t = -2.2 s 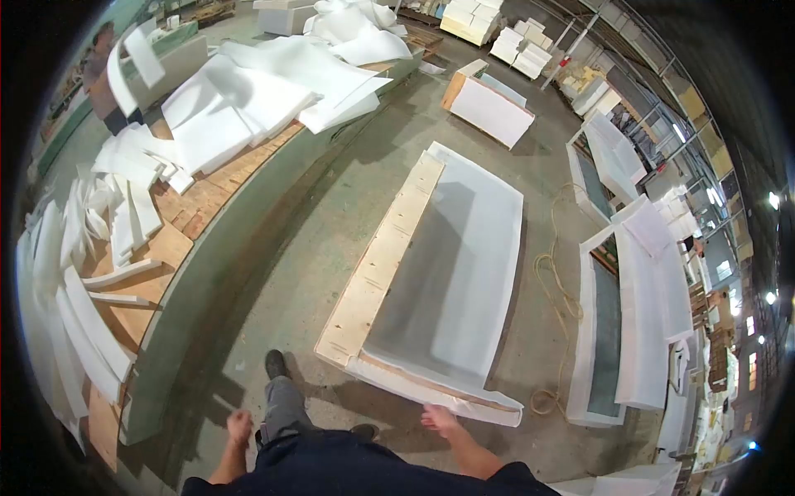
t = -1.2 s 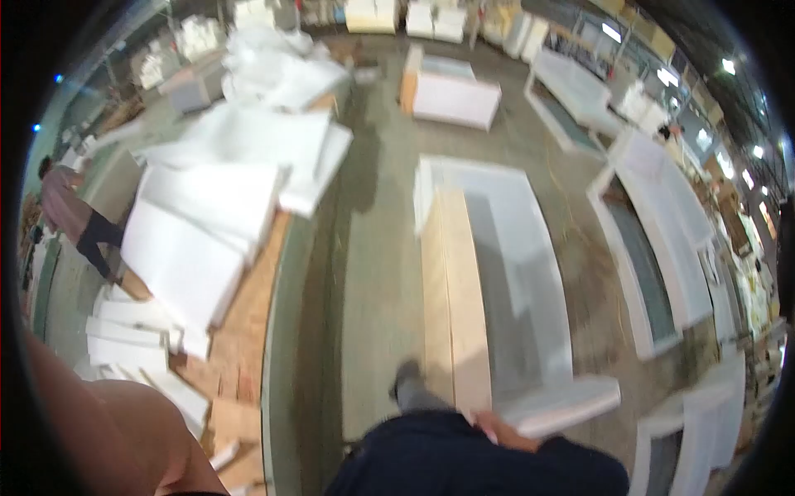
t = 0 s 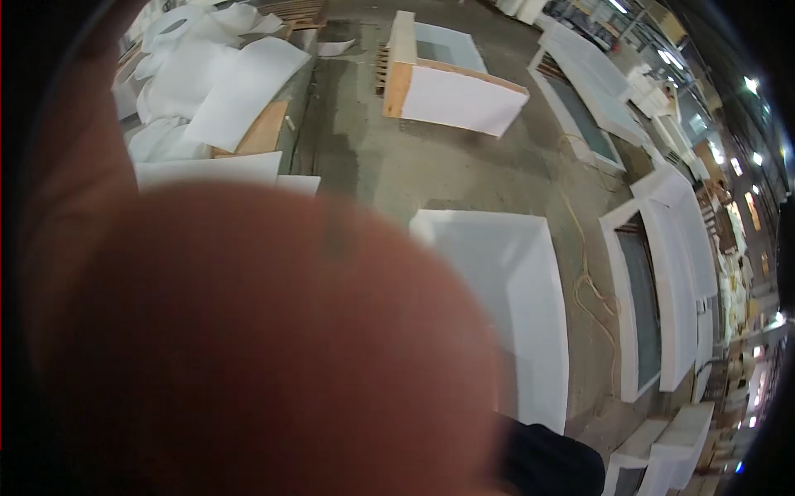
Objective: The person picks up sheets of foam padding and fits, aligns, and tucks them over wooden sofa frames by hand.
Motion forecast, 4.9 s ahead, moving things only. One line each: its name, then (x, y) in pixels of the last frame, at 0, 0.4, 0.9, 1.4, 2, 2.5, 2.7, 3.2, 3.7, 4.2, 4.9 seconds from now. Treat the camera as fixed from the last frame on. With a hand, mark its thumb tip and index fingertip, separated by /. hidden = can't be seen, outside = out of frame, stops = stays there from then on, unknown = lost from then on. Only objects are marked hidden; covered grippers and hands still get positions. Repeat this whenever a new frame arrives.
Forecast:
long white foam sheet: (245, 92) (245, 92) (245, 92) (245, 92) (245, 92) (263, 89) (262, 91) (270, 55) (288, 27) (338, 6) (407, 1)
left hand: (291, 216)/(286, 170) (311, 0)/outside (303, 11)/(300, 8) (309, 84)/(304, 91) (256, 53)/(250, 57) (256, 44)/(246, 45) (252, 47)/(246, 47) (279, 17)/(277, 16) (280, 13)/(279, 14) outside outside
right hand: (448, 396)/(451, 394) (444, 167)/(444, 175) (422, 165)/(423, 170) (401, 68)/(403, 72) (344, 40)/(346, 44) (362, 33)/(363, 34) (348, 24)/(349, 27) (287, 12)/(289, 19) outside outside outside

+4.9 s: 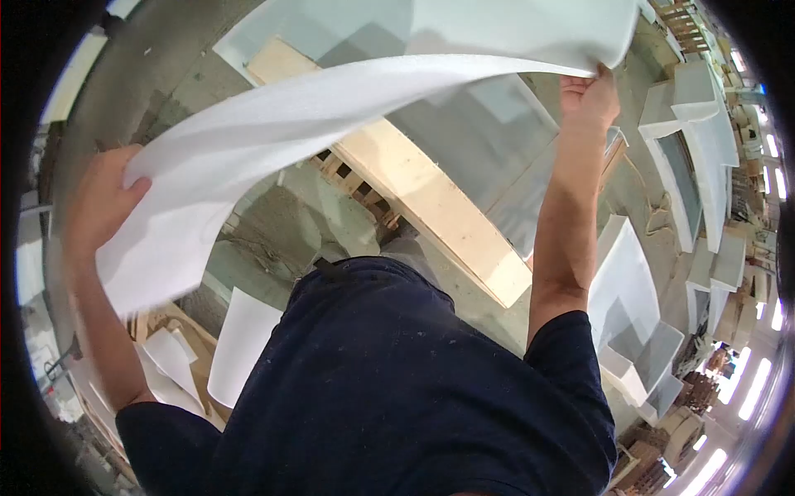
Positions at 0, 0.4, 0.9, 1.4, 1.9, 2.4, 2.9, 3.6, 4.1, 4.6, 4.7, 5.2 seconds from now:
long white foam sheet: (342, 102) (449, 78) (458, 64) (409, 104) (397, 114) (383, 117) (371, 105) (363, 124) (369, 139) (387, 159) (395, 165) (388, 153)
left hand: (139, 167)/(133, 146) outside outside (326, 5)/(319, 13) (318, 38)/(305, 35) (303, 52)/(295, 53) (297, 32)/(290, 33) (281, 44)/(277, 42) (311, 64)/(308, 63) (372, 101)/(369, 104) (385, 110)/(380, 114) (420, 143)/(419, 146)
right hand: (603, 66)/(592, 50) (541, 71)/(536, 75) (543, 88)/(548, 85) (500, 124)/(506, 125) (513, 134)/(515, 133) (511, 136)/(512, 134) (512, 155)/(513, 156) (504, 163)/(506, 166) (493, 170)/(498, 171) (485, 168)/(485, 170) (485, 170)/(484, 173) (482, 185)/(487, 192)

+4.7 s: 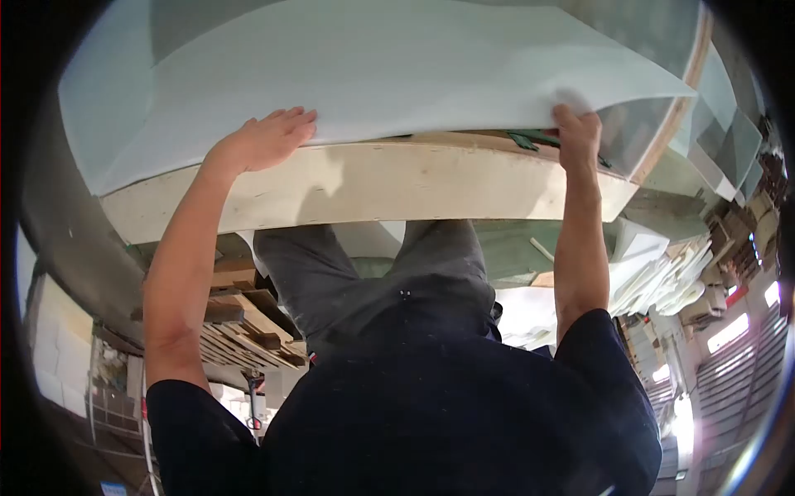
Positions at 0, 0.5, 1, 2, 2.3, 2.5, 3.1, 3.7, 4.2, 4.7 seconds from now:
long white foam sheet: (379, 74) (391, 74) (426, 86) (498, 94) (496, 92) (503, 93) (472, 90) (419, 117) (407, 125) (405, 130)
left hand: (310, 128)/(308, 115) (421, 124)/(414, 106) (526, 150)/(519, 135) (577, 150)/(596, 140) (577, 152)/(594, 144) (579, 157)/(588, 147) (531, 110)/(518, 97) (461, 85)/(452, 80) (425, 72)/(423, 66) (427, 76)/(424, 72)
right hand: (559, 104)/(554, 98) (558, 121)/(566, 118) (544, 146)/(555, 137) (638, 166)/(634, 166) (632, 171)/(629, 170) (625, 160)/(629, 162) (565, 112)/(574, 115) (469, 72)/(468, 64) (448, 73)/(446, 70) (442, 76)/(448, 80)

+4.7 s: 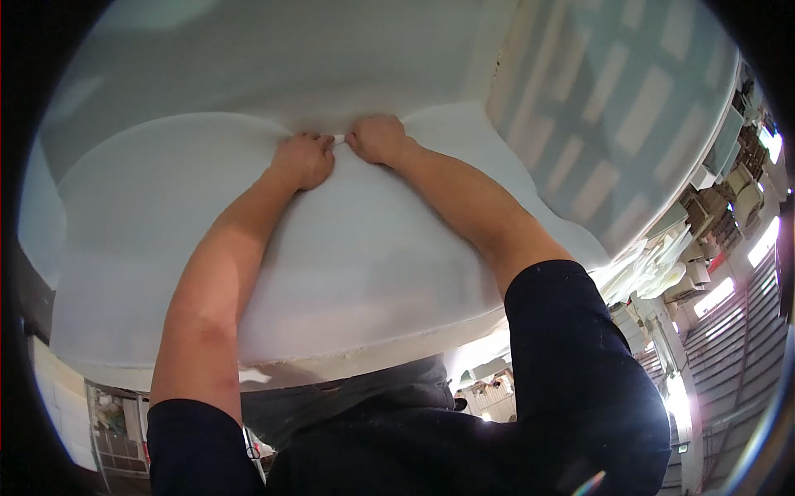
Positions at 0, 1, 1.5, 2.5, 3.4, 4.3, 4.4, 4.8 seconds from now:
long white foam sheet: (311, 236) (328, 234) (342, 232) (349, 243) (232, 236) (243, 250) stops
left hand: (326, 153)/(325, 140) (377, 154)/(363, 146) (393, 142)/(379, 133) (388, 147)/(378, 138) (185, 152)/(185, 133) (209, 163)/(206, 165) (208, 163)/(207, 164) (210, 169)/(213, 168)
right hand: (352, 140)/(362, 142) (375, 128)/(379, 127) (408, 138)/(413, 141) (449, 140)/(460, 140) (238, 141)/(241, 117) (231, 153)/(247, 153) (237, 156)/(249, 154) (236, 169)/(234, 165)

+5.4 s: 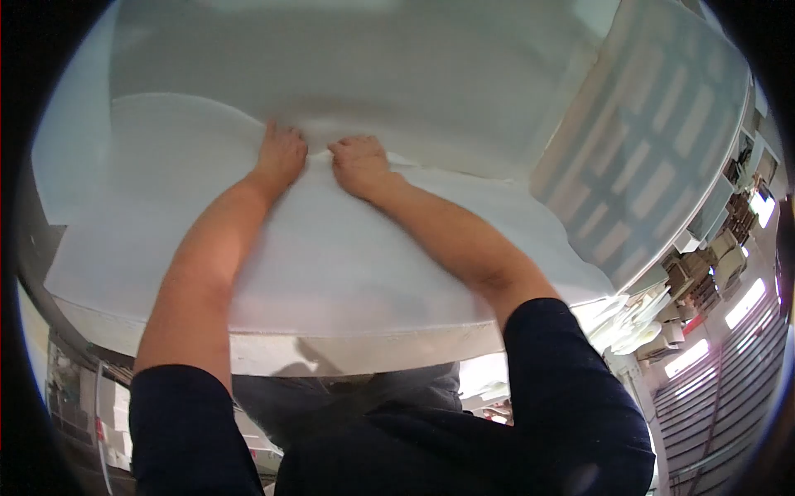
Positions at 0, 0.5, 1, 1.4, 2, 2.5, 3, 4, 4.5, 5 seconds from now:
long white foam sheet: (317, 242) (327, 247) (330, 244) (339, 248) (273, 244) (155, 227) (133, 215) (163, 223) (177, 220) (222, 214)
left hand: (297, 154)/(295, 150) (340, 160)/(340, 155) (339, 159)/(334, 157) (363, 164)/(364, 161) (307, 165)/(308, 156) (49, 321)/(42, 311) (51, 305)/(45, 293) (54, 295)/(46, 286) (49, 309)/(40, 298) (52, 307)/(45, 293)
right hand: (336, 163)/(335, 157) (361, 163)/(362, 156) (355, 156)/(360, 159) (375, 161)/(378, 166) (381, 164)/(392, 164) (101, 161)/(100, 152) (96, 161)/(101, 153) (117, 173)/(133, 165) (141, 156)/(157, 164) (220, 146)/(238, 150)

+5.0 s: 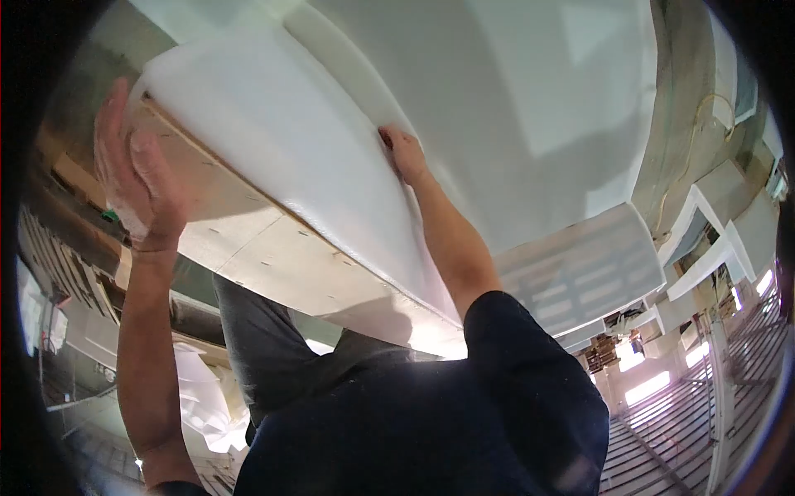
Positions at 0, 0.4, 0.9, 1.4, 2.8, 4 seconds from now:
long white foam sheet: (329, 167) (340, 188) (331, 181) (332, 179) (326, 163) (328, 157)
left hand: (142, 132)/(124, 81) (146, 120)/(143, 74) (153, 119)/(139, 79) (148, 114)/(135, 75) (158, 116)/(142, 80) (158, 109)/(137, 69)
right hand: (389, 128)/(383, 134) (388, 149)/(389, 147) (400, 143)/(403, 141) (408, 155)/(407, 155) (369, 113)/(376, 113) (327, 68)/(332, 80)

